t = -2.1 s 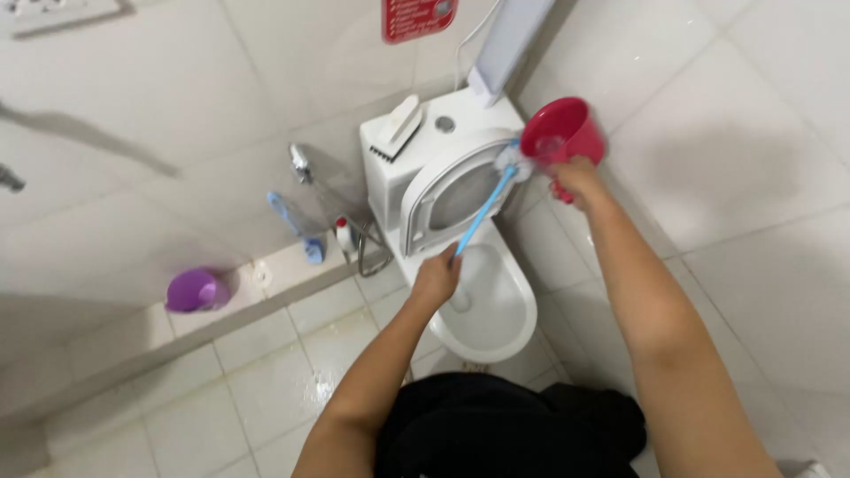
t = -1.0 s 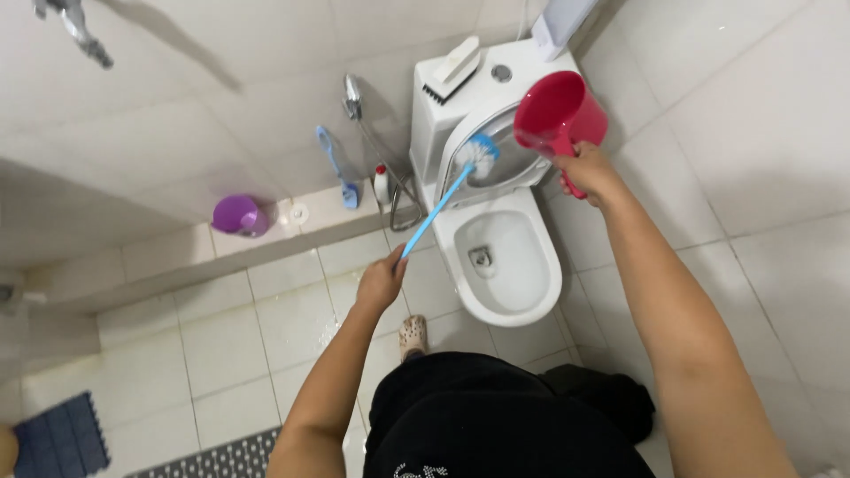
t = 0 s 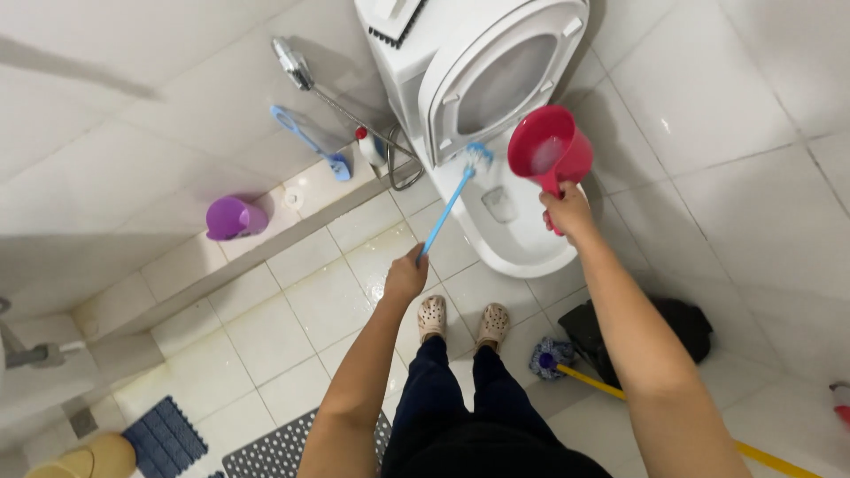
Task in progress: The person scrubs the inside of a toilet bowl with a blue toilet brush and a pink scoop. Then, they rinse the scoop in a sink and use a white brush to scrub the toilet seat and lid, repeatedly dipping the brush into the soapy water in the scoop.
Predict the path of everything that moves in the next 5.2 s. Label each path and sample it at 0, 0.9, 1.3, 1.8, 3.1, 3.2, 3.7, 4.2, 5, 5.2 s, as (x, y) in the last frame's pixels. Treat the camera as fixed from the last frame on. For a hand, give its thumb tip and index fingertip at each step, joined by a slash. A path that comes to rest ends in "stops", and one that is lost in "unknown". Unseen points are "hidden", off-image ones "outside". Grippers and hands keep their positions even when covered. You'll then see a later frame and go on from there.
blue toilet brush with white bristles: (450, 203) (446, 180) (514, 155) (538, 169) (446, 255) (453, 271) (471, 309) (511, 297) (541, 255) (562, 232)
pink plastic scoop: (550, 154) (534, 182) (575, 191) (634, 227) (548, 310) (548, 313) (577, 337) (604, 341) (634, 277) (633, 268)
left hand: (426, 254)/(423, 242) (411, 226)/(414, 211) (490, 194)/(490, 184) (512, 221)/(508, 206) (420, 299)/(419, 281) (424, 315)/(424, 296) (439, 357)/(437, 337) (483, 339)/(482, 320) (521, 284)/(513, 286) (549, 254)/(549, 265)
right hand: (541, 194)/(548, 193) (519, 213)/(522, 216) (566, 220)/(563, 223) (622, 250)/(617, 253) (538, 331)/(535, 333) (536, 333)/(533, 336) (559, 356)/(556, 360) (587, 362)/(583, 365) (625, 304)/(620, 307) (626, 294)/(620, 298)

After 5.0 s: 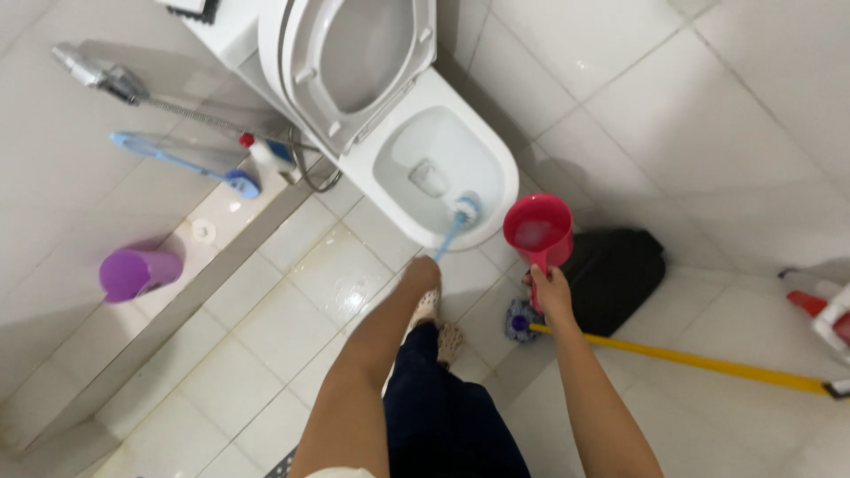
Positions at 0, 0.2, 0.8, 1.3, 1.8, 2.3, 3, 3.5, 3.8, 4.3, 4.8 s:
blue toilet brush with white bristles: (452, 232) (468, 202) (442, 179) (436, 163) (470, 219) (466, 218) (391, 191) (432, 215) (468, 220) (438, 199) (422, 218)
pink plastic scoop: (538, 234) (536, 225) (506, 194) (506, 161) (519, 151) (487, 160) (441, 157) (509, 197) (504, 199) (493, 199) (474, 191)
left hand: (436, 268)/(430, 272) (460, 229)/(463, 241) (440, 200)/(450, 202) (435, 196)/(439, 198) (473, 260)/(465, 254) (470, 240)/(469, 243) (392, 229)/(383, 220) (421, 235)/(418, 234) (454, 242)/(451, 241) (416, 223)/(420, 219) (432, 232)/(433, 237)
right hand: (534, 265)/(532, 270) (533, 254)/(530, 260) (502, 227)/(503, 227) (507, 194)/(510, 201) (518, 189)/(522, 195) (482, 198)/(488, 192) (444, 200)/(450, 199) (504, 240)/(510, 238) (497, 240)/(503, 237) (490, 236)/(495, 237) (478, 236)/(480, 237)

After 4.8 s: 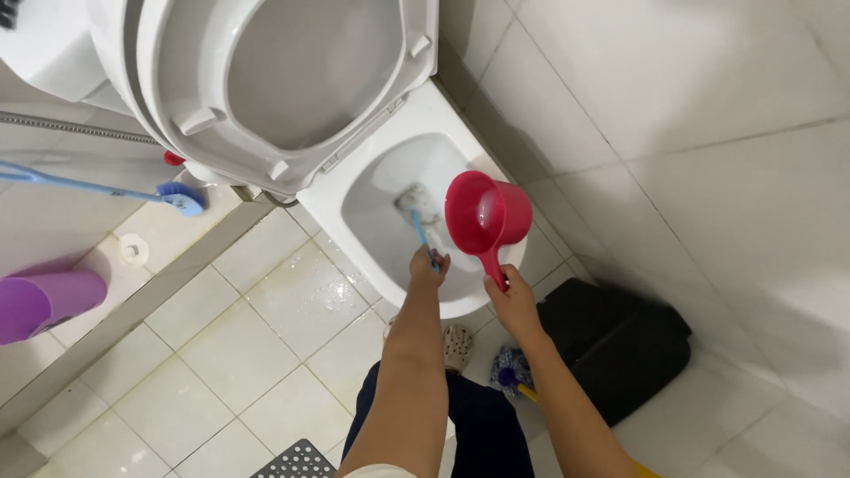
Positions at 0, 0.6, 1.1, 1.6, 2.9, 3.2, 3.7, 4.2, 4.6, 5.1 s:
blue toilet brush with white bristles: (421, 231) (416, 214) (437, 226) (423, 231) (441, 250) (440, 221) (424, 206) (415, 207) (432, 224) (455, 237)
pink plastic scoop: (487, 219) (490, 227) (505, 217) (506, 213) (515, 206) (523, 199) (514, 199) (516, 201) (514, 206) (533, 208)
left hand: (432, 249)/(432, 254) (413, 253)/(412, 244) (450, 236)/(452, 242) (428, 269)/(420, 262) (435, 280)/(435, 276) (439, 239)/(448, 237) (441, 236)/(444, 241) (420, 230)/(412, 232) (423, 259)/(420, 249) (454, 265)/(447, 269)
right hand: (486, 278)/(489, 278) (488, 282)/(491, 283) (499, 272)/(502, 275) (501, 268)/(504, 268) (511, 262)/(514, 262) (518, 254)/(520, 257) (509, 258)/(511, 260) (510, 262)/(512, 266) (512, 266)/(513, 269) (525, 263)/(527, 266)

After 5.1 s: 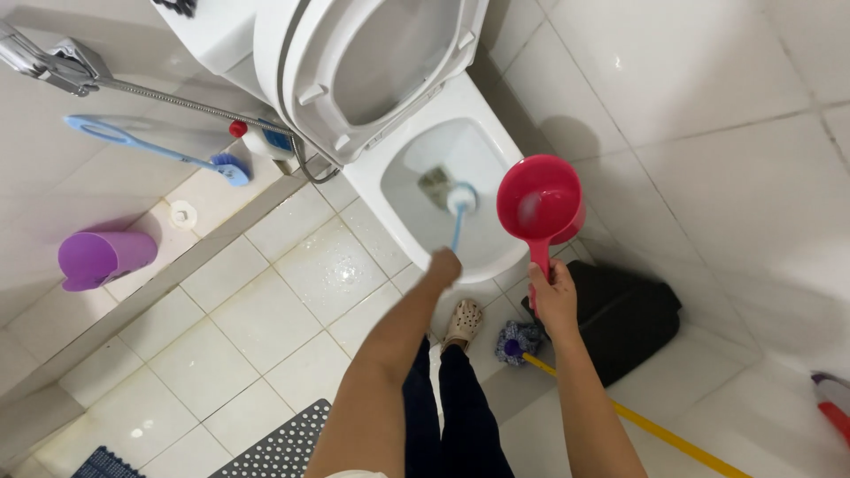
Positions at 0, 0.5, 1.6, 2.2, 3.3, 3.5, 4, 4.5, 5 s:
blue toilet brush with white bristles: (457, 231) (472, 203) (397, 238) (345, 300) (100, 373) (104, 356) (44, 341) (17, 276) (14, 261)
pink plastic scoop: (541, 207) (550, 206) (458, 225) (420, 266) (205, 397) (166, 398) (193, 351) (145, 310) (111, 310)
left hand: (456, 260)/(448, 263) (472, 230)/(478, 242) (388, 293)/(387, 279) (344, 339)/(348, 331) (100, 410)/(105, 399) (98, 377)/(102, 362) (25, 340)/(34, 324) outside/(5, 258) outside
right hand: (531, 264)/(533, 266) (540, 263)/(542, 266) (457, 294)/(465, 281) (418, 333)/(432, 316) (217, 436)/(228, 436) (179, 442)/(193, 438) (209, 394)/(225, 379) (157, 356)/(178, 342) (114, 359)/(140, 346)

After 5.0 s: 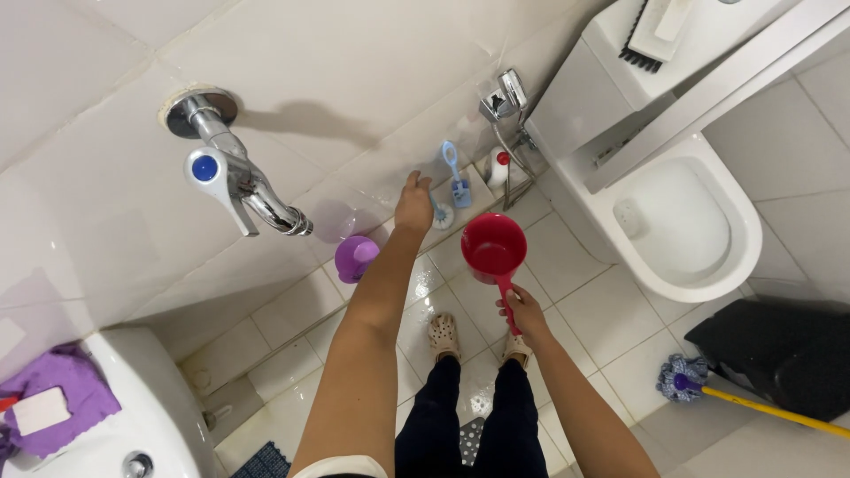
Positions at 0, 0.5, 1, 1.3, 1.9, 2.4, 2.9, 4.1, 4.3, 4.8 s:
blue toilet brush with white bristles: (436, 206) (434, 192) (430, 191) (426, 190) (431, 187) (439, 185) (442, 177) (421, 173) stops
pink plastic scoop: (494, 252) (493, 251) (482, 248) (485, 252) (481, 238) (486, 238) (477, 234) outside outside outside
left hand: (424, 198)/(430, 179) (423, 196)/(431, 179) (430, 185)/(422, 170) (425, 171)/(414, 182) (431, 170)/(415, 168) (442, 168)/(429, 167) (443, 174)/(428, 174) (115, 467)/(107, 447) outside (68, 456)/(69, 464)
right hand: (508, 290)/(506, 286) (510, 287)/(509, 284) (501, 287)/(501, 283) (504, 293)/(503, 289) (502, 283)/(502, 279) (505, 281)/(505, 278) (499, 277)/(498, 273) (267, 400)/(265, 379) (143, 448)/(155, 429) (90, 419)/(110, 403)

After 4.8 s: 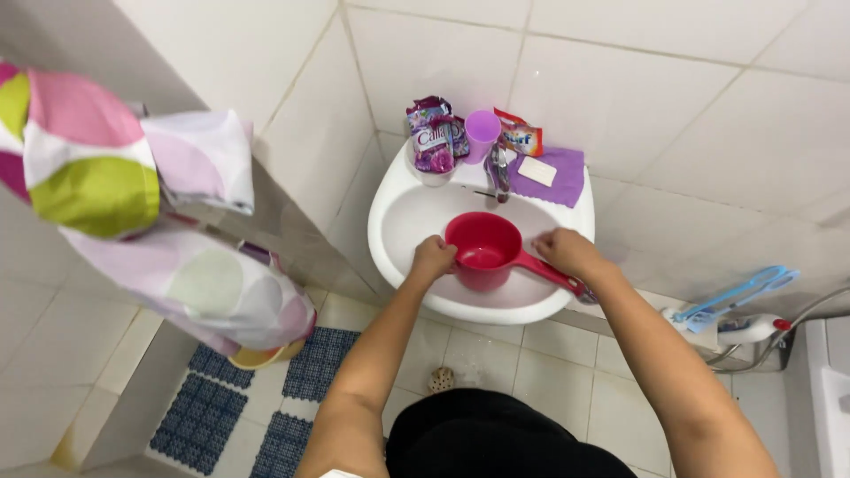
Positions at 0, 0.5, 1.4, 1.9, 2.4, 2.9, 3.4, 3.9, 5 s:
pink plastic scoop: (489, 251) (471, 202) (471, 202) (468, 208) (470, 226) (476, 212) stops
white soap bar: (537, 170) (537, 170) (537, 170) (537, 170) (537, 170) (537, 170) (536, 152) (503, 209) hidden
chrome faucet lever: (498, 158) (509, 154) (506, 129) stops
left hand: (453, 247)/(447, 251) (456, 235)/(451, 240) (486, 191)/(494, 201) (448, 201)/(445, 199) (445, 210)/(447, 199) (481, 204)/(484, 201) (504, 213)/(505, 209) (482, 197)/(489, 209) (489, 202)/(488, 209)
right hand: (535, 244)/(535, 245) (509, 163)/(521, 168) (492, 210)/(491, 203) (453, 214)/(456, 216) (462, 247)/(465, 242) (519, 214)/(522, 216) (535, 171)/(536, 151) (499, 217)/(498, 212) (475, 215)/(480, 215)

